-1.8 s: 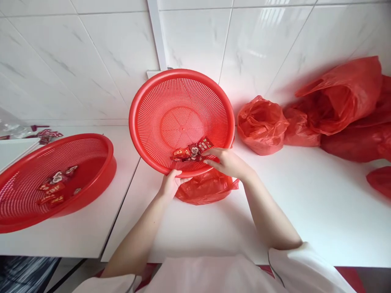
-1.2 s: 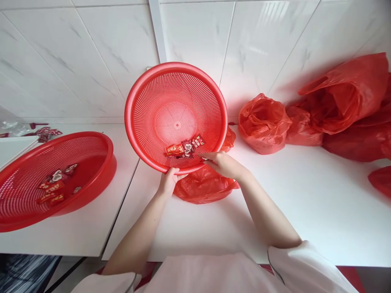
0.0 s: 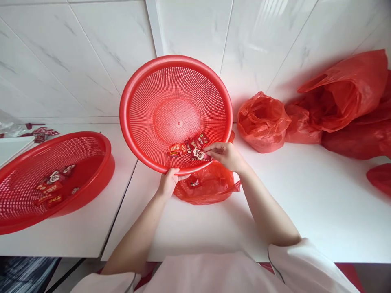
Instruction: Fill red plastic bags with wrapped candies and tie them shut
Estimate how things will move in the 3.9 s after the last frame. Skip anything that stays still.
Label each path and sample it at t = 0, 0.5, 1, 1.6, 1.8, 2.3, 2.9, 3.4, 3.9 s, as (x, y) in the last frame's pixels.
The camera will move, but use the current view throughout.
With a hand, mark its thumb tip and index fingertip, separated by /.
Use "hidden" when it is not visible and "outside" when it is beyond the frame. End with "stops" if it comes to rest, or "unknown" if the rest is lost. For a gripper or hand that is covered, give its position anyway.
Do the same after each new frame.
red plastic colander: (177, 116) (184, 115) (193, 116) (177, 113) (183, 114) (175, 114) (193, 117) (181, 117) (193, 117)
bunch of red wrapped candies: (191, 148) (191, 148) (196, 153) (190, 148) (194, 150) (195, 148) (201, 151) (197, 149) (203, 150)
left hand: (179, 168)/(180, 162) (183, 171)/(185, 164) (185, 172)/(186, 162) (181, 168)/(182, 160) (183, 170)/(184, 160) (180, 168)/(179, 157) (189, 174)/(190, 165) (183, 170)/(186, 161) (188, 173)/(190, 166)
right hand: (208, 153)/(204, 151) (206, 154)/(202, 149) (203, 152)/(198, 151) (203, 161)/(201, 161) (199, 159)/(196, 151) (201, 154)/(198, 154) (193, 169)/(185, 158) (202, 158)/(194, 156) (200, 163)/(192, 155)

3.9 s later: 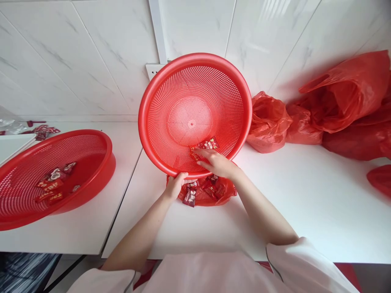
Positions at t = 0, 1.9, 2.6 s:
red plastic colander: (194, 116) (196, 117) (182, 115)
bunch of red wrapped candies: (204, 149) (204, 192) (204, 192)
left hand: (188, 172)/(190, 165) (186, 171)/(188, 164) (179, 168)/(182, 164)
right hand: (200, 162)/(193, 154) (203, 172)/(198, 160) (217, 156)/(210, 155)

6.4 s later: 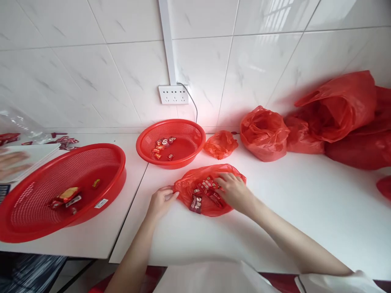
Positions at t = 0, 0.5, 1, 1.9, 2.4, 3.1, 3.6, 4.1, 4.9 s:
red plastic bag: (210, 190) (217, 185) (211, 182) (199, 187) (205, 181) (211, 167) (226, 191) (286, 188) (380, 185)
red plastic bag: (221, 145) (221, 145) (221, 145) (221, 145) (221, 145) (221, 145) (221, 145) (221, 145) (215, 166)
bunch of red wrapped candies: (206, 194) (215, 185) hidden hidden hidden hidden hidden hidden hidden
left hand: (176, 192)/(175, 192) (171, 176)/(170, 179) (187, 148)/(192, 133) (192, 147)/(202, 151) (201, 160)/(212, 159) (169, 152)/(170, 165) (191, 170)/(191, 169) (189, 168)/(189, 166) (197, 169)/(199, 169)
right hand: (219, 187)/(215, 184) (259, 174)/(253, 159) (248, 139)/(246, 125) (221, 174)/(216, 172) (211, 153)/(204, 142) (272, 127)/(252, 135) (215, 179)/(216, 164) unknown

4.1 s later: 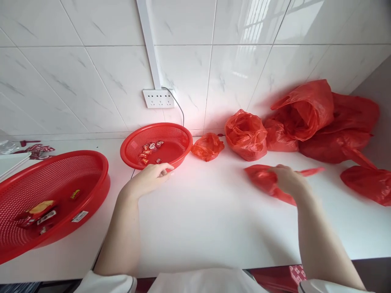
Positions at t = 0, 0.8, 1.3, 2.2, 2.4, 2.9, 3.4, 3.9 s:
red plastic bag: (261, 187) (337, 178) stops
red plastic bag: (208, 146) (198, 168) (201, 181) (195, 179) (196, 182) (198, 195) (193, 195) (189, 192)
left hand: (173, 173)/(175, 171) (182, 173)/(184, 173) (189, 190)/(184, 187) (186, 178)/(186, 181) (185, 178)/(177, 181) (180, 205)/(190, 189) (177, 209)/(193, 188) (156, 163)/(173, 173)

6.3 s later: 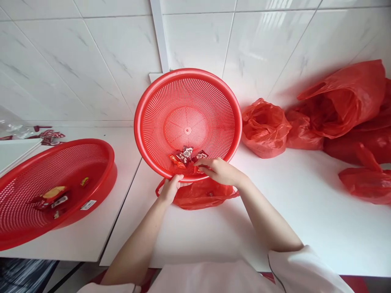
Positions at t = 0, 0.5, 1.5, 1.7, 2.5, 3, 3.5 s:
red plastic colander: (188, 125) (195, 123) (193, 125) (199, 126) (196, 124) (191, 125) (198, 126)
bunch of red and orange wrapped candies: (188, 158) (186, 158) (188, 159) (186, 162) (190, 162) (193, 167) (198, 197)
left hand: (184, 174)/(185, 168) (185, 176)/(184, 177) (184, 175)/(187, 175) (185, 177)/(185, 179) (183, 175)/(184, 178) (182, 174)/(183, 177) (185, 176)/(187, 177)
right hand: (202, 168)/(194, 169) (199, 175)/(196, 161) (200, 165)/(194, 164) (196, 176)/(194, 159) (198, 176)/(194, 160) (203, 170)/(203, 172) (194, 177)/(187, 168)

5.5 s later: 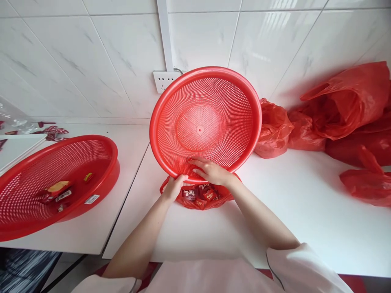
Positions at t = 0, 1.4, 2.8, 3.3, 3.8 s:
red plastic colander: (55, 186) (33, 196) (166, 140) stops
red plastic colander: (205, 125) (233, 77) (24, 243) (59, 177) (44, 184)
left hand: (187, 175)/(188, 176) (66, 222)/(39, 223) unknown
right hand: (196, 170)/(189, 163) (247, 136)/(259, 126) (121, 212)/(119, 192) (113, 184)/(109, 176) (153, 200)/(140, 189)

